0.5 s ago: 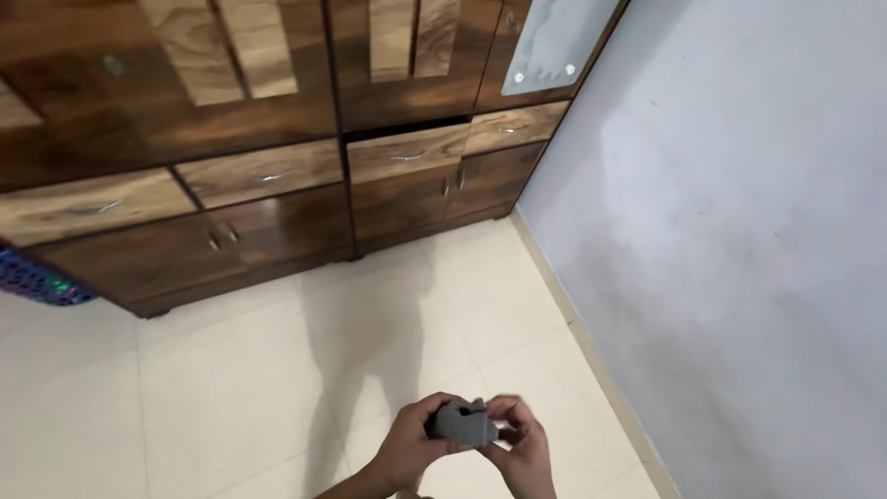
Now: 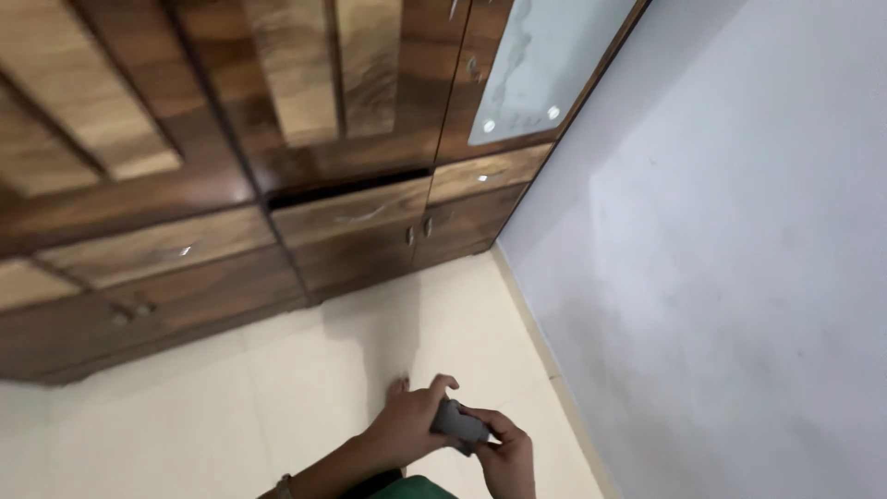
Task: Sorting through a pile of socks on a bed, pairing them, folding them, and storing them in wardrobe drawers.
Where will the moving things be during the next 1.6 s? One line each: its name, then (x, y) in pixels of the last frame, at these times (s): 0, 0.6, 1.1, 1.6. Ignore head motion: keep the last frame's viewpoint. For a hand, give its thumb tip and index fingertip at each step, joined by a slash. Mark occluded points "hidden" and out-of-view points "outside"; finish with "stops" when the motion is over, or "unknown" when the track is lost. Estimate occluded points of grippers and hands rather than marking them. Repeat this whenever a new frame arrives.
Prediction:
folded gray socks: (459, 426) (468, 343) (465, 365) (437, 422)
light wood wardrobe drawer: (488, 175) (488, 175) (459, 315) (421, 386)
left hand: (454, 443)/(451, 389) (387, 392)/(382, 356) (277, 463)/(262, 430) (246, 492)/(234, 450)
right hand: (470, 446)/(465, 412) (481, 340)/(484, 287) (469, 348)/(463, 326) (451, 431)/(451, 413)

